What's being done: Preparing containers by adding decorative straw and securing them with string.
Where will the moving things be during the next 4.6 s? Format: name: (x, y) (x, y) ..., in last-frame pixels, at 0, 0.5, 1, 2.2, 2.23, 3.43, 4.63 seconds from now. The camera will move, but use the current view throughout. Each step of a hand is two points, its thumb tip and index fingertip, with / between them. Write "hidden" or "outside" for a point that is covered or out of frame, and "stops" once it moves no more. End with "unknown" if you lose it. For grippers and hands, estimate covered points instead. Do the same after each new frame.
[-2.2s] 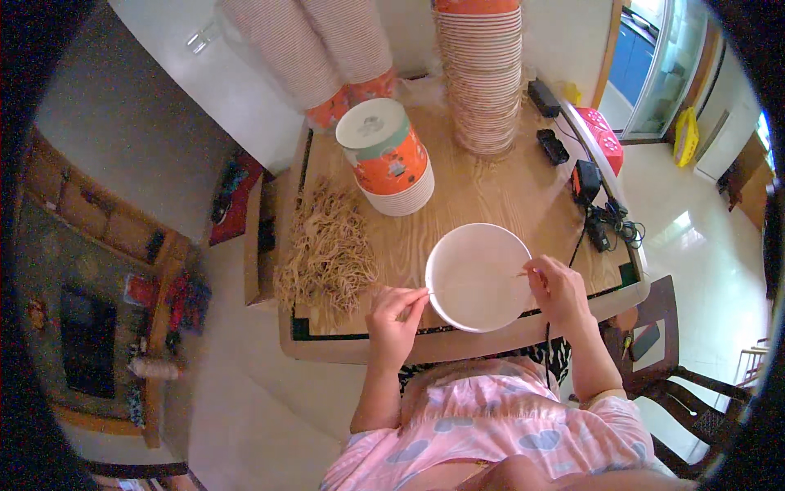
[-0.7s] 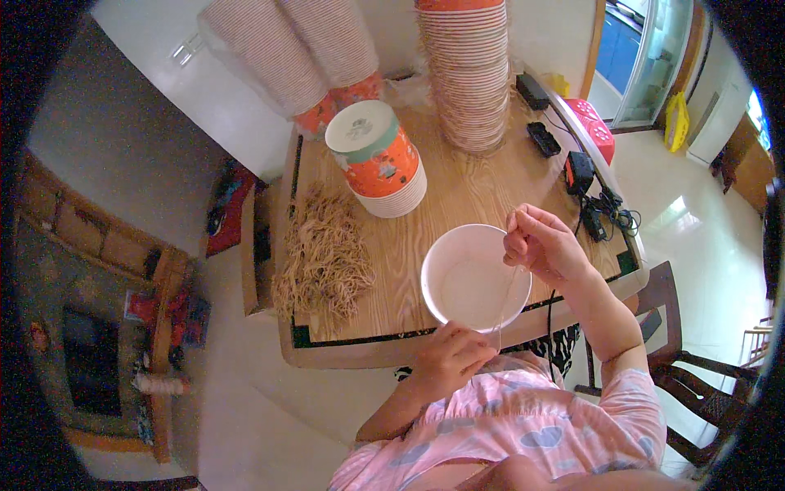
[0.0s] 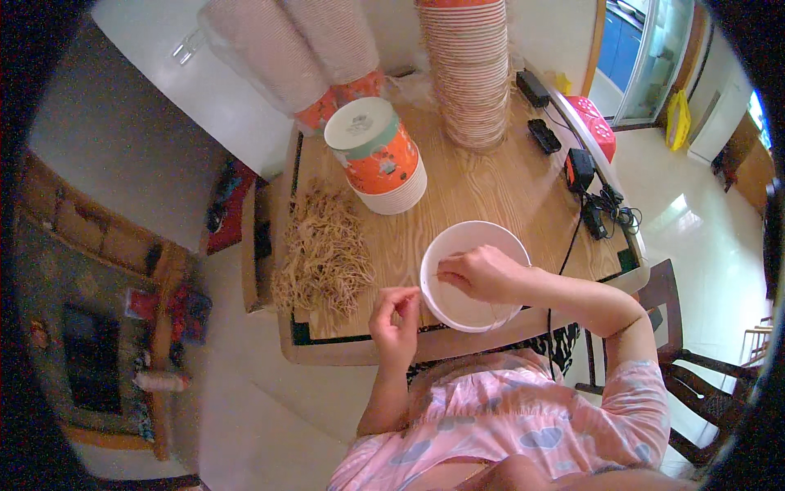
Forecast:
paper bucket with white interior: (475, 276) (475, 277) (475, 277) (476, 277) (475, 279) (454, 242) (473, 238)
piece of tan twine: (482, 328) (492, 326) (493, 324) (494, 324) (494, 325) (465, 306) (476, 269)
left hand: (417, 300)/(415, 292) (418, 290)/(418, 275) (419, 290)/(418, 275) (418, 294)/(417, 288) (418, 297)/(416, 291) (450, 309)/(457, 307) (462, 311)/(465, 309)
right hand: (449, 278)/(446, 275) (439, 284)/(438, 280) (438, 286)/(436, 281) (434, 287)/(434, 281) (434, 288)/(434, 282) (476, 324)/(468, 312) (476, 303)/(464, 303)

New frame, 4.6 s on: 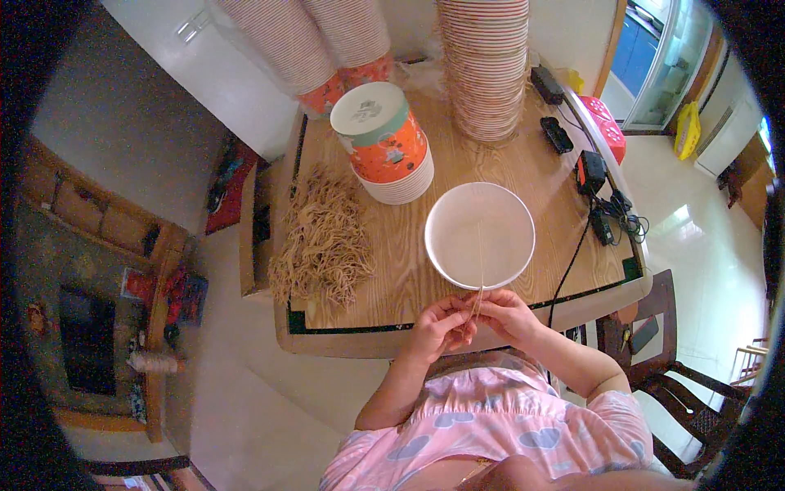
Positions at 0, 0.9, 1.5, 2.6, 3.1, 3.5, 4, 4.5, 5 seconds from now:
paper bucket with white interior: (480, 236) (466, 228) (464, 230) (447, 251) (455, 251) (450, 250) stops
piece of tan twine: (481, 268) (428, 235) (450, 250) (436, 256) (440, 255) (431, 255) (427, 253) stops
left hand: (463, 310)/(466, 308) (442, 295)/(435, 257) (455, 301)/(443, 303) (467, 305)/(458, 299) (469, 306)/(457, 303) (470, 297)/(461, 295) (465, 289)/(458, 287) stops
right hand: (479, 303)/(466, 301) (480, 305)/(482, 306) (480, 300)/(482, 294) (477, 303)/(481, 295) (478, 303)/(482, 296) (476, 290)/(480, 285) stops

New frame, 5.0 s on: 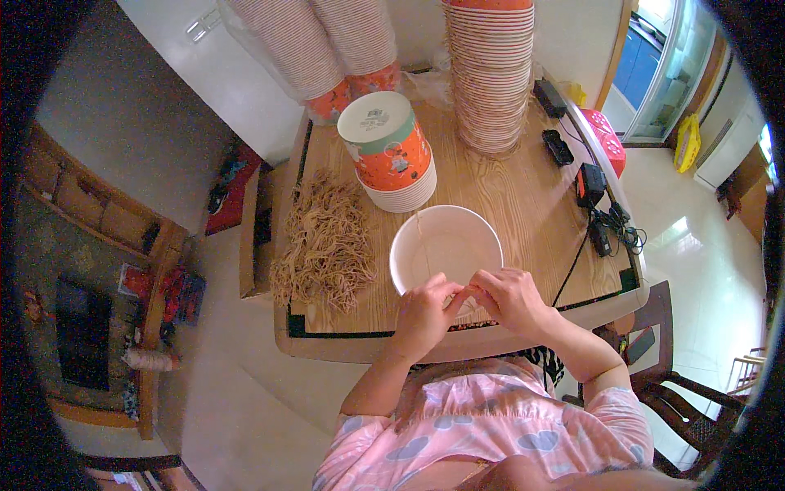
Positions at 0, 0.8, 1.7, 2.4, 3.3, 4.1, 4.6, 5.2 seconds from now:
paper bucket with white interior: (446, 257) (445, 257) (444, 259) (450, 253) (450, 252) (440, 258) (430, 261) (477, 324)
piece of tan twine: (424, 259) (419, 259) (414, 263) (431, 255) (431, 253) (408, 251) (470, 292) (459, 282)
left hand: (465, 294)/(460, 292) (465, 302)/(457, 299) (463, 305)/(451, 304) (468, 301)/(468, 295) (471, 298)/(474, 286) (468, 282)/(473, 265) (471, 272)/(477, 263) (453, 281)/(440, 284)
right hand: (475, 292)/(478, 288) (474, 286)/(482, 285) (473, 285)/(481, 282) (480, 272)/(484, 271) (481, 270)/(484, 269) (502, 283)/(504, 274) (470, 310)/(475, 297) (487, 261)/(488, 263)

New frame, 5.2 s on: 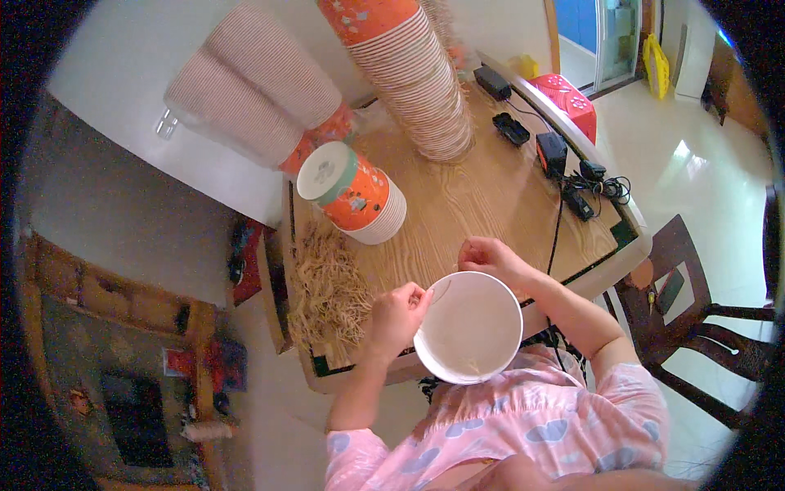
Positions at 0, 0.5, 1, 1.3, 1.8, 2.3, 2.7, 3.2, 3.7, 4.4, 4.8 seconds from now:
paper bucket with white interior: (467, 327) (488, 349) (466, 355) (449, 360) (452, 355) (497, 352) (497, 352) (497, 351) stops
piece of tan twine: (439, 292) (474, 308) (457, 306) (479, 319) (445, 323) (480, 373) (457, 317) (466, 309) (464, 316) stops
left hand: (431, 294)/(422, 299) (465, 328)/(460, 315) (476, 350)/(470, 327) (466, 337)/(466, 321) (447, 310)/(438, 307) (451, 322)/(443, 309) (454, 317)/(455, 311) (464, 309)/(460, 307) (459, 304)/(468, 305) (461, 309)/(462, 305) (455, 306)/(460, 301)
right hand: (461, 265)/(463, 266) (460, 270)/(457, 268) (465, 301)/(463, 301) (466, 311)/(463, 310) (458, 293)/(461, 287) (464, 295)/(464, 292) (464, 303)/(466, 296) (469, 300)/(473, 295) (466, 314)/(462, 306) (463, 315)/(461, 304) (468, 306)/(468, 301)

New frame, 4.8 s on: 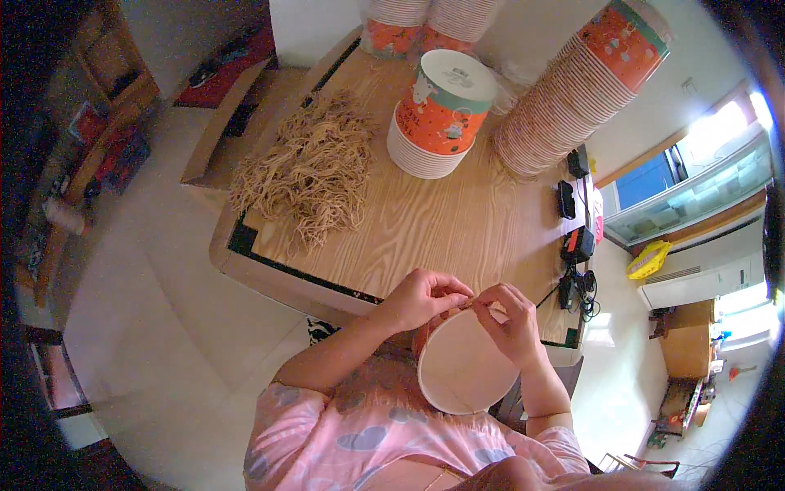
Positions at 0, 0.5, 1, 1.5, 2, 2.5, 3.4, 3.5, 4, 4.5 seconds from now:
piece of tan twine: (469, 317) (457, 303) (461, 312) (457, 311) (453, 301) (452, 302) (447, 338) (446, 326) (451, 333) (451, 337)
left hand: (465, 298)/(467, 296) (452, 297)/(449, 295) (462, 308)/(468, 300) (458, 301)/(457, 292) (452, 298)/(449, 292) (448, 284)/(450, 284) (456, 296)/(455, 289) (447, 291)/(444, 287) (450, 286)/(451, 282) (455, 282)/(453, 279)
right hand: (478, 308)/(482, 304) (471, 311)/(478, 302) (470, 313)/(477, 304) (462, 302)/(467, 292) (464, 301)/(469, 293) (464, 297)/(466, 294) (468, 297)/(471, 294) (471, 297)/(474, 292) (467, 290)/(468, 286) (467, 292)/(469, 288)

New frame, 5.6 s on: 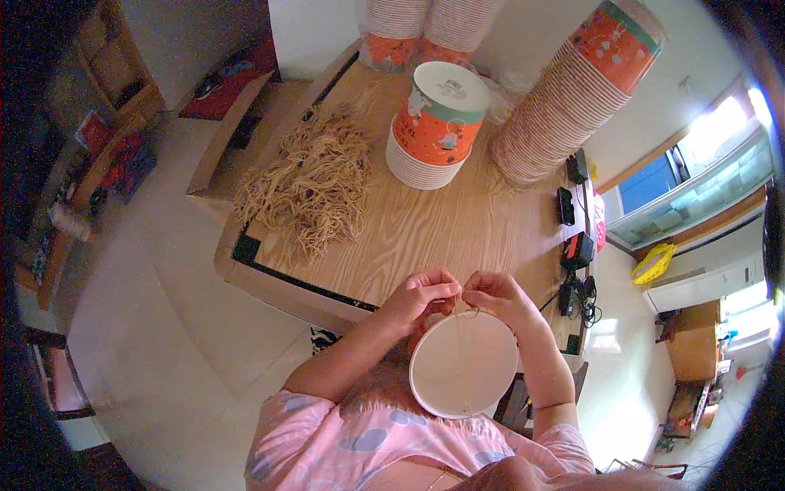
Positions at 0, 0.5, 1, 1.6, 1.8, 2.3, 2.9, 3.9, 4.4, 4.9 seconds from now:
piece of tan twine: (464, 341) (449, 304) (425, 339) (445, 349) (444, 348) (428, 346) (432, 347) (416, 333) (424, 343) (429, 349)
left hand: (456, 286)/(455, 292) (438, 283)/(442, 285) (429, 303)/(431, 298) (448, 281)/(445, 278) (448, 280)/(446, 276) (440, 297)/(437, 293) (434, 295)/(435, 287) (446, 306)/(443, 303) (444, 296)/(441, 292) (444, 298)/(438, 295)
right hand: (466, 297)/(467, 299) (468, 307)/(466, 311) (468, 314)/(467, 322) (454, 290)/(447, 301) (447, 291)/(445, 303) (452, 303)/(453, 308) (460, 315)/(461, 319) (462, 325)/(461, 313) (455, 301)/(453, 309) (451, 302)/(451, 311)

